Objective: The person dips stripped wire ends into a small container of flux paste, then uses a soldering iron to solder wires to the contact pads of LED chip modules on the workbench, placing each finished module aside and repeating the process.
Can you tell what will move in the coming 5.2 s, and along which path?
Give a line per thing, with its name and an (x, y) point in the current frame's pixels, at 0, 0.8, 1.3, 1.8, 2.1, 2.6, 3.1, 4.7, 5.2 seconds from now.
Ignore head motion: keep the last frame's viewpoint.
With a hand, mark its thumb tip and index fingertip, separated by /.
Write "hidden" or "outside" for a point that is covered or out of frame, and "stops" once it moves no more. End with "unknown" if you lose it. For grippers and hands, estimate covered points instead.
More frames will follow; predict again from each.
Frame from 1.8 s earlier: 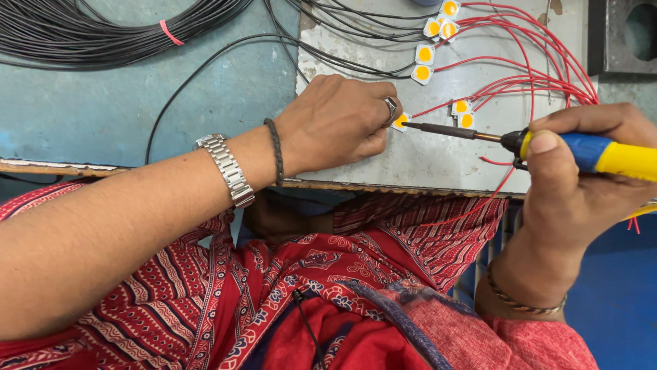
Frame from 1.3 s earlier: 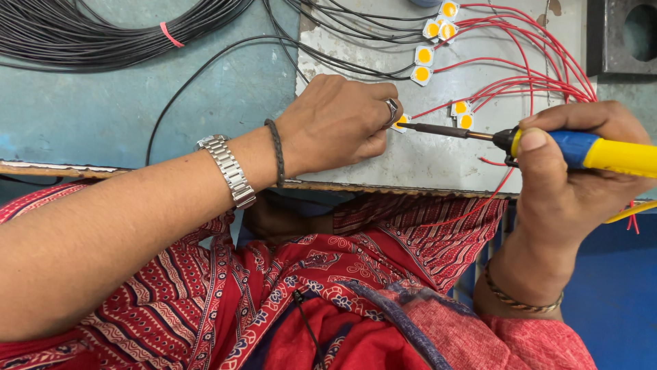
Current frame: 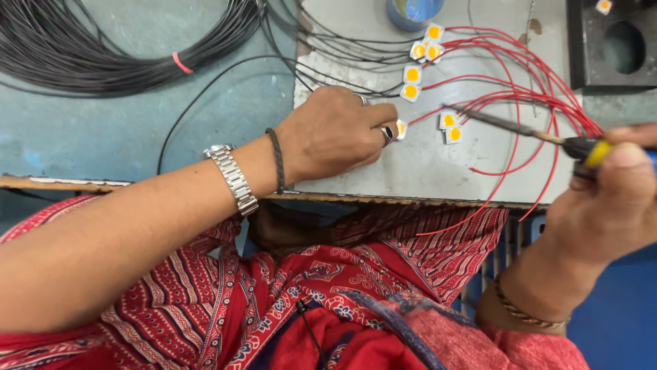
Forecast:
yellow and blue soldering iron: (585, 150) (587, 86) outside outside outside hidden hidden hidden hidden
LED chip module with wire leads: (399, 128) (410, 95) stops
black wire bundle with pink band: (144, 72) (144, 72) (47, 15) outside (15, 35) outside (207, 82) hidden (45, 59)
left hand: (379, 134)/(372, 130) outside (190, 62)/(168, 35) outside outside (183, 3)/(167, 25) (257, 66)/(260, 62) unknown
right hand: (623, 157)/(612, 154) (628, 179)/(607, 182) unknown

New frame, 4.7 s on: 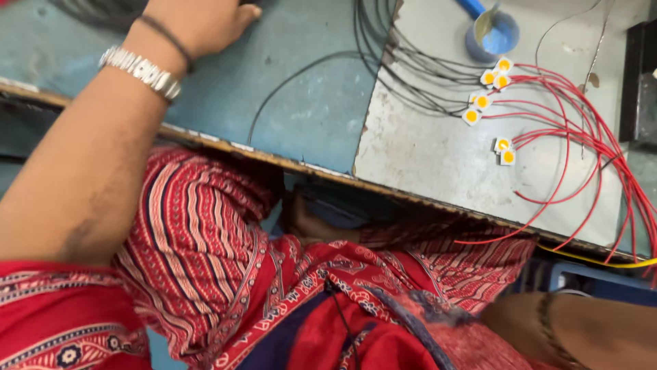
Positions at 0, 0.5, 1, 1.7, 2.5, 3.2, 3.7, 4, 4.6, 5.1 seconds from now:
small bunch of black wires: hidden (485, 248) (514, 241) (416, 205) (414, 196) (409, 194) (408, 195) (409, 195) (393, 189) (388, 186)
right hand: outside/(655, 227) (511, 258)/(506, 242) (627, 228)/(597, 222) (421, 206)/(416, 196) (416, 202)/(430, 164) (416, 197)/(428, 153) (417, 194)/(419, 153) (419, 193)/(417, 156) (407, 191)/(427, 145) (407, 188)/(430, 143)

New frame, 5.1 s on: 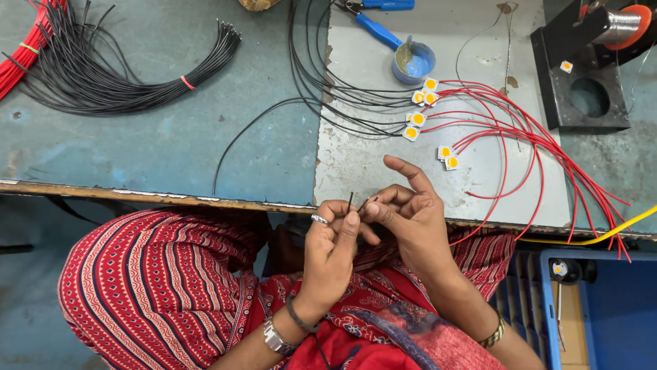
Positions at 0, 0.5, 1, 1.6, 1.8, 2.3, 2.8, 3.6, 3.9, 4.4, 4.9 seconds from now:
small bunch of black wires: (354, 209) (347, 202) (357, 203) (355, 207) (353, 208) (356, 213) (366, 233) (363, 229) stops
small blue flux cup: (414, 62) (414, 62) (414, 62) (414, 62) (414, 62) (421, 57) (406, 211) (397, 210) (395, 212) (391, 213) (391, 217)
left hand: (352, 214)/(358, 214) (345, 207)/(352, 208) (353, 213)/(364, 210) (353, 215)/(363, 209) (349, 218)/(356, 213) (352, 224)/(358, 219) (358, 241)/(359, 247) (361, 234)/(360, 237) (362, 234)/(358, 236) (359, 230)/(354, 238) (359, 232)/(353, 243)
right hand: (371, 207)/(386, 161) (362, 200)/(371, 154) (362, 201)/(369, 161) (363, 203)/(360, 185) (386, 178)/(383, 158) (407, 82)/outside (397, 234)/(458, 180) (393, 232)/(444, 194) (394, 232)/(444, 197) (392, 230)/(438, 196) (393, 229)/(430, 208)

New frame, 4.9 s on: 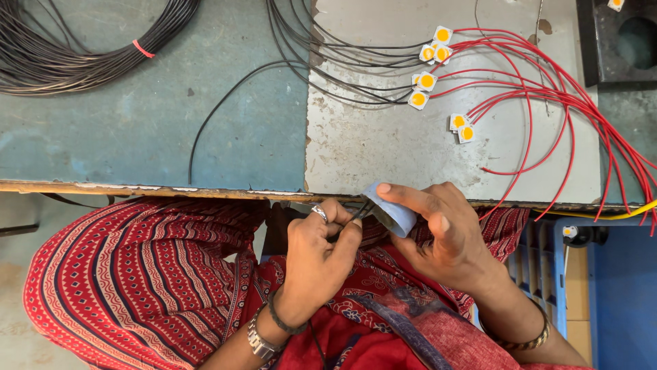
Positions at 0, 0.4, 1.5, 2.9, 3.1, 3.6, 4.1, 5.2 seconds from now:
small bunch of black wires: (356, 216) (359, 220) (357, 222) (353, 219) (349, 213) (350, 216) (343, 210) (360, 224)
small blue flux cup: (389, 209) (385, 217) (402, 207) (404, 205) (411, 203) (416, 202) (425, 192) (432, 191)
left hand: (355, 221)/(348, 233) (358, 223)/(350, 235) (361, 226)/(350, 234) (356, 222)/(349, 232) (353, 218)/(353, 225) (361, 221)/(360, 225) (357, 215)/(358, 217) (367, 223)/(363, 214)
right hand: (392, 217)/(435, 211) (394, 221)/(440, 224) (401, 226)/(495, 189) (400, 223)/(493, 188) (403, 222)/(508, 178) (401, 227)/(518, 164) (409, 220)/(530, 153) (415, 216)/(536, 146)

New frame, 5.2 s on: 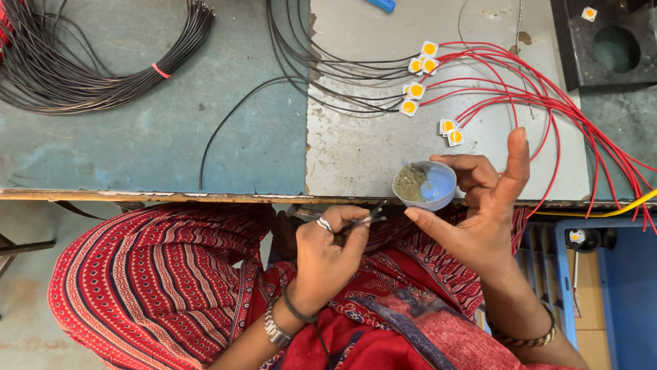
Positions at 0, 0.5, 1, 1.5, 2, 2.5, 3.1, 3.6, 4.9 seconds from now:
small bunch of black wires: (359, 221) (348, 207) (351, 207) (350, 179) (349, 144) (357, 144) (365, 154) (365, 162) (369, 161)
small blue flux cup: (424, 185) (422, 185) (422, 184) outside outside stops
LED chip module with red lead: (448, 126) (448, 126) (448, 126) (448, 126) (448, 126) (448, 126) (408, 148) (394, 156) (394, 156)
LED chip module with red lead: (455, 137) (455, 137) (455, 137) (455, 137) (455, 137) (455, 137) (444, 147) hidden (454, 158)
left hand: (366, 220)/(362, 211) (355, 213)/(357, 212) (351, 217)/(350, 212) (222, 196)/(232, 201) (342, 154)/(344, 141) (362, 149)/(361, 140) (376, 159)/(376, 146) (377, 164)/(372, 156) (369, 168)/(386, 149)
right hand: (412, 212)/(516, 137) (409, 213)/(514, 142) (409, 211)/(510, 141) (492, 18)/outside (460, 26)/outside (433, 124)/(444, 80) (412, 157)/(428, 100) (397, 166)/(423, 104) (452, 151)/(504, 100)

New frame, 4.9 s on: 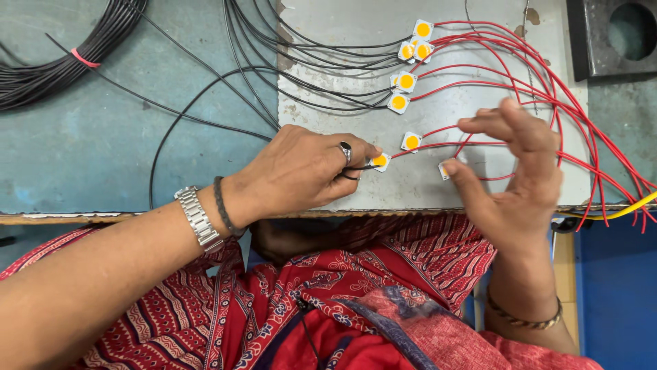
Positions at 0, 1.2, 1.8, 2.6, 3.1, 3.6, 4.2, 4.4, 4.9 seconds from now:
yellow and blue soldering iron: hidden hidden (638, 159) (520, 170) (506, 175) (527, 171) (508, 174) (504, 175) (549, 171)
small bunch of black wires: (351, 172) (343, 168) (361, 167) (365, 167) stops
LED chip module with red lead: (380, 161) (377, 161) (391, 156) stops
left hand: (351, 180)/(370, 158) (347, 179)/(365, 160) (359, 178)/(373, 155) (358, 173)/(364, 155) (360, 170)/(352, 159) (358, 171)/(349, 162) (355, 171)/(351, 162) (354, 170)/(349, 162) (354, 172)/(344, 162)
right hand: (446, 160)/(511, 109) outside (645, 171)/(641, 177) (525, 165)/(543, 163) (505, 161)/(524, 166) (542, 165)/(552, 162) (507, 161)/(521, 159) (506, 159)/(518, 162) (580, 171)/(569, 164)

